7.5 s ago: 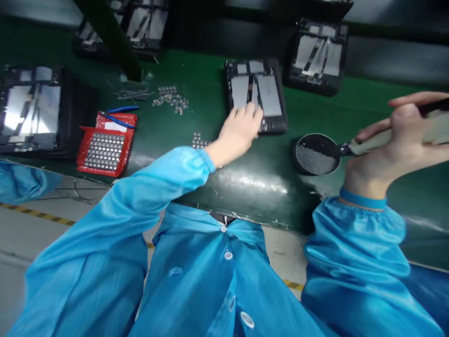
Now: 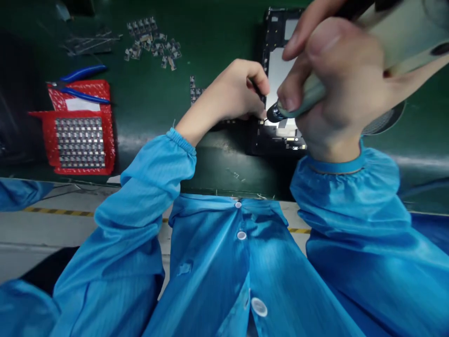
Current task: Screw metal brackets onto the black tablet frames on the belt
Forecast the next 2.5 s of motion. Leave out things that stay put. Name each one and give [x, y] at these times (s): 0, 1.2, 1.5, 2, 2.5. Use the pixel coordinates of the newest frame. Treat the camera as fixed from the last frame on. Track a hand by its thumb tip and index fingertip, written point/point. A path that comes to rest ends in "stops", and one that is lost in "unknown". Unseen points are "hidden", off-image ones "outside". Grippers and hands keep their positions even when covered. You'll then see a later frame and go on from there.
black tablet frame: [288, 82] [311, 86] outside outside outside
left hand: [259, 114]/[264, 100] [258, 126]/[285, 91] [279, 58]/[302, 11] unknown

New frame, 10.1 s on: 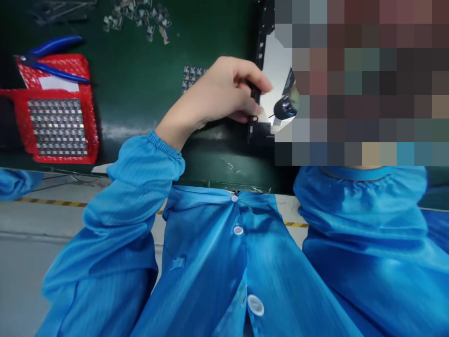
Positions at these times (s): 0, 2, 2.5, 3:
black tablet frame: [279, 70] [302, 75] outside outside
left hand: [254, 116]/[268, 98] [285, 132]/[307, 101] outside outside

